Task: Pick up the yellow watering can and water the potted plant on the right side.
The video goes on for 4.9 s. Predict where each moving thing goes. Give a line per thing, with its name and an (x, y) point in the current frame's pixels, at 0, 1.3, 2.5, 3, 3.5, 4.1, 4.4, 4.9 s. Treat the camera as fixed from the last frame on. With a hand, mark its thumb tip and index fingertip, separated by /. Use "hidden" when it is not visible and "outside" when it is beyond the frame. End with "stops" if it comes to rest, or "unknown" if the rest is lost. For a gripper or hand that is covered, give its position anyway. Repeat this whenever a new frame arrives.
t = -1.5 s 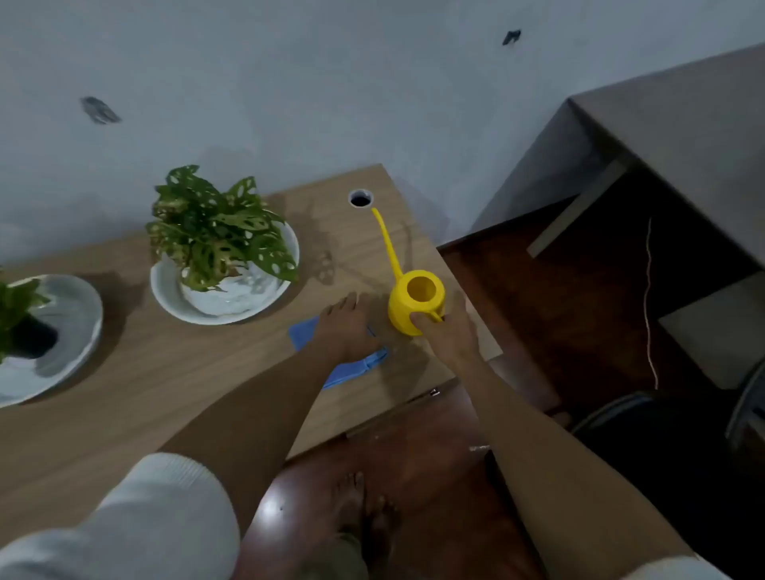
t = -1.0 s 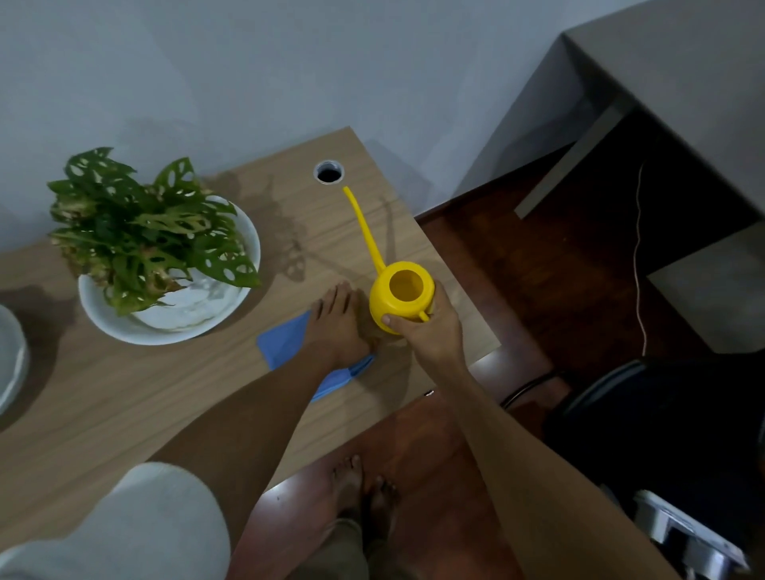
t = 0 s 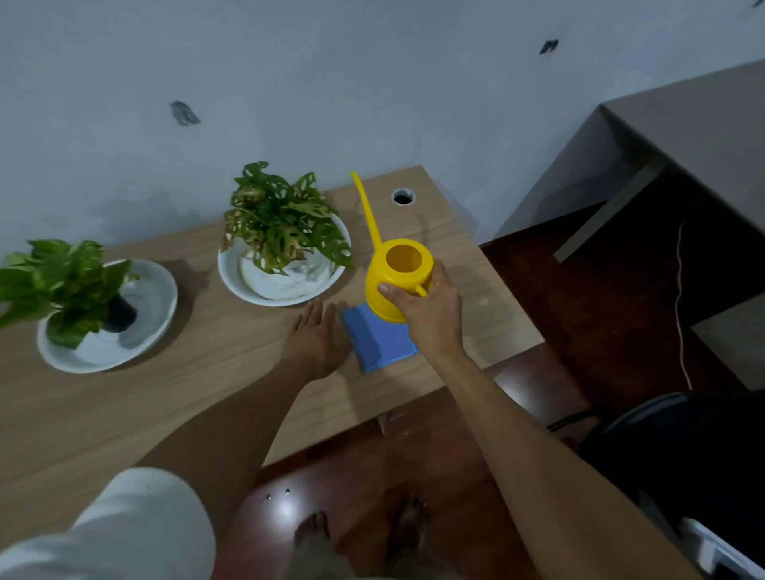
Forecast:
yellow watering can: (396, 276) (255, 303) (253, 295) (259, 292) (254, 297) (242, 284) (236, 294) (261, 294)
left hand: (350, 338)/(327, 300) (259, 369)/(249, 335) stops
right hand: (381, 288)/(411, 264) (230, 291)/(280, 284) (223, 278)/(275, 270) (231, 273)/(281, 270) (230, 278)/(270, 281) (211, 265)/(263, 263) (207, 276)/(253, 267) (231, 274)/(280, 274)

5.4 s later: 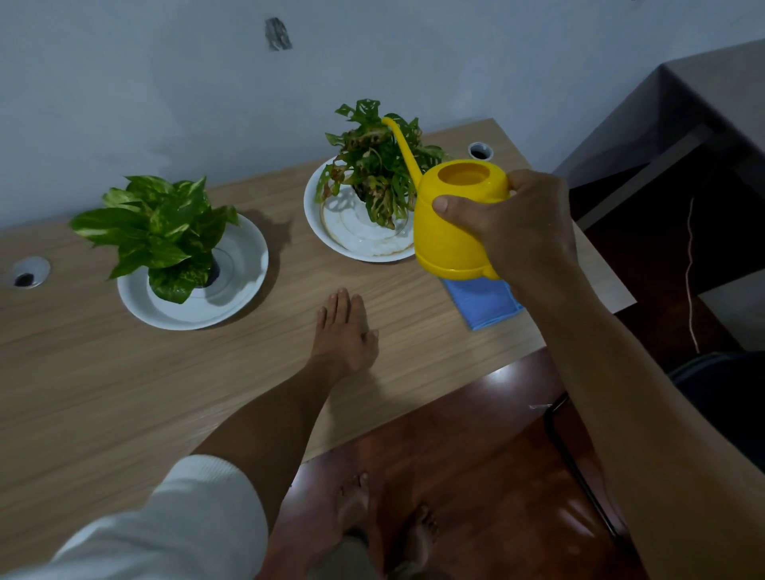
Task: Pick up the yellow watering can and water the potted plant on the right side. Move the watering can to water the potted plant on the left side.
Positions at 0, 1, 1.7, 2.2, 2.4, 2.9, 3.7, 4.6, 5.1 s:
yellow watering can: (457, 218) (473, 254) (483, 250) (468, 222) (459, 222) (475, 257) (464, 226) (241, 287) (223, 297)
left hand: (373, 328)/(353, 294) (374, 329)/(353, 294) (374, 329)/(353, 295) (373, 328)/(353, 295) (373, 328)/(353, 295) (371, 332)/(352, 296) (340, 347)/(310, 315) (237, 381)/(203, 354) (236, 381)/(202, 355)
right hand: (435, 194)/(473, 201) (452, 232)/(491, 226) (462, 227)/(499, 226) (450, 195)/(488, 202) (441, 195)/(479, 199) (457, 238)/(487, 234) (455, 217)/(475, 189) (210, 285)/(241, 247) (176, 295)/(225, 247)

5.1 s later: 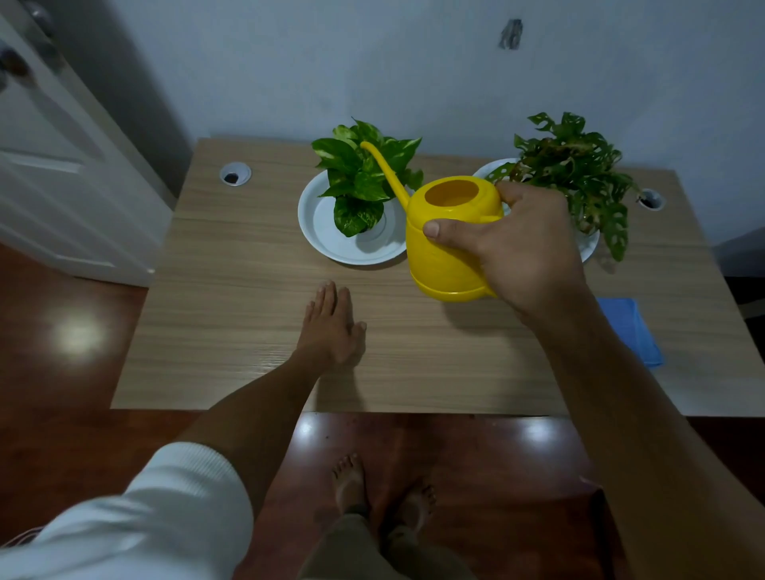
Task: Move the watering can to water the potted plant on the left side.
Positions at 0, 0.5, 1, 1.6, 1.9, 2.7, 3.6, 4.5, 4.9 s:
yellow watering can: (451, 236) (477, 238) (462, 223) (456, 239) (463, 230) (454, 233) (456, 249) (449, 230) (471, 267)
left hand: (361, 320)/(340, 287) (360, 320)/(339, 287) (360, 320)/(339, 288) (361, 321)/(339, 287) (361, 321)/(340, 287) (361, 320)/(340, 287) (360, 321)/(339, 288) (361, 321)/(339, 288) (380, 326)/(356, 292)
right hand: (428, 218)/(463, 196) (448, 223)/(487, 200) (431, 209)/(468, 188) (426, 227)/(463, 199) (433, 215)/(468, 188) (425, 219)/(462, 195) (427, 235)/(467, 212) (431, 216)/(463, 200) (466, 262)/(486, 245)

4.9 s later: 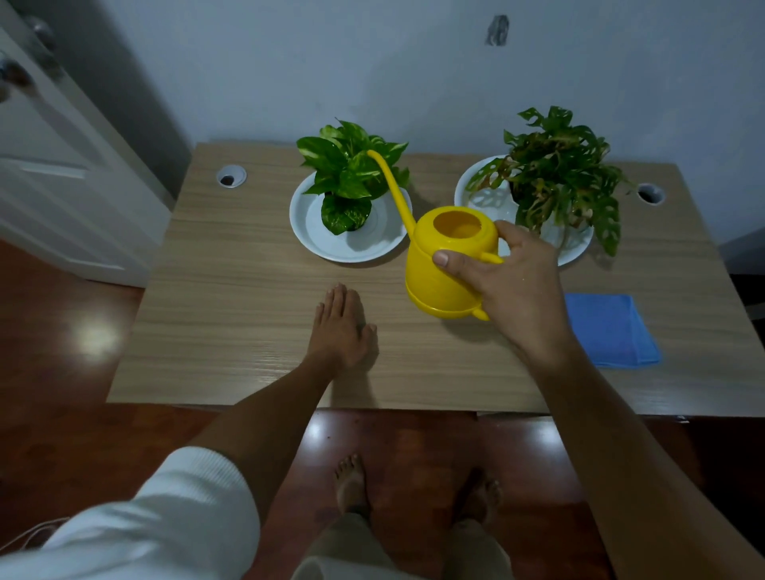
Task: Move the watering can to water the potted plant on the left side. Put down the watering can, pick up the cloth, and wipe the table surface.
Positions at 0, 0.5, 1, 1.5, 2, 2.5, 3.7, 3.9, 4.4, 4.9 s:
yellow watering can: (448, 259) (554, 254) (692, 284) (721, 318) (704, 324) (699, 325) (704, 332) stops
folded blue cloth: (607, 329) (607, 329) (607, 329) (607, 329) (607, 329) (623, 327) (619, 323) (596, 311) (487, 304) (459, 303)
left hand: (370, 323)/(346, 290) (475, 326)/(445, 290) (614, 328)/(586, 283) (650, 347)/(635, 298) (653, 346)/(635, 299) (657, 338)/(636, 294) (583, 299)/(579, 291) (562, 289)/(559, 293) (465, 270)/(466, 275) (422, 280)/(420, 283)
right hand: (438, 254)/(460, 237) (616, 273)/(639, 232) outside outside (758, 329)/outside (750, 332)/outside (635, 301)/(641, 301) (614, 287)/(618, 282) (507, 278)/(508, 277) (501, 286)/(506, 281)

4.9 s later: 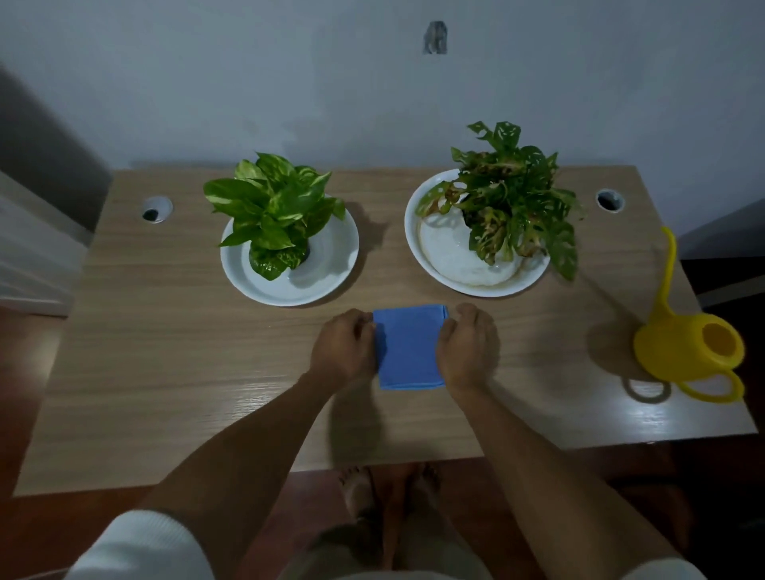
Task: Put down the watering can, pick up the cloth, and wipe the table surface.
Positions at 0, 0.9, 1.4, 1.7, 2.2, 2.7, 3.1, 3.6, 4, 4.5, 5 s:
folded blue cloth: (410, 347) (399, 264) (445, 311) (411, 294) (383, 209) (386, 257) (383, 238) (389, 258) (339, 329) (237, 293) (242, 201)
left hand: (370, 324)/(368, 325) (352, 353)/(340, 317) (352, 351)/(340, 315) (354, 352)/(342, 316) (355, 352)/(342, 315) (351, 352)/(339, 314) (354, 349)/(340, 313) (354, 349)/(339, 315) (246, 365)/(222, 333) (158, 351)/(131, 322) (160, 349)/(132, 321)
right hand: (454, 324)/(461, 317) (371, 270)/(384, 245) (425, 326)/(427, 298) (388, 305)/(392, 278) (364, 218)/(377, 197) (363, 271)/(364, 249) (361, 248)/(365, 223) (361, 273)/(364, 249) (299, 349)/(307, 315) (184, 313)/(194, 282) (192, 214)/(217, 194)

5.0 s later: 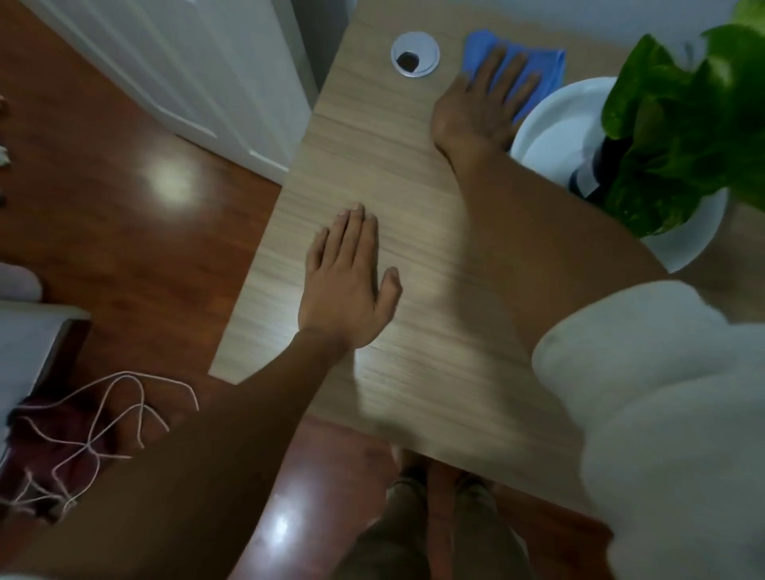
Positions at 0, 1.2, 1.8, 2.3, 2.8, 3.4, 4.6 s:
folded blue cloth: (513, 79) (440, 137) (589, 332) (603, 342) (562, 336) (762, 402) outside
left hand: (388, 266)/(361, 216) (379, 262)/(359, 211) (452, 331)/(438, 280) (493, 340)/(464, 287) (428, 337)/(404, 289) (634, 402)/(629, 342) outside
right hand: (468, 80)/(507, 58) (406, 153)/(416, 117) (551, 367)/(543, 320) (554, 345)/(572, 301) (529, 365)/(521, 320) (714, 422)/(718, 377) outside

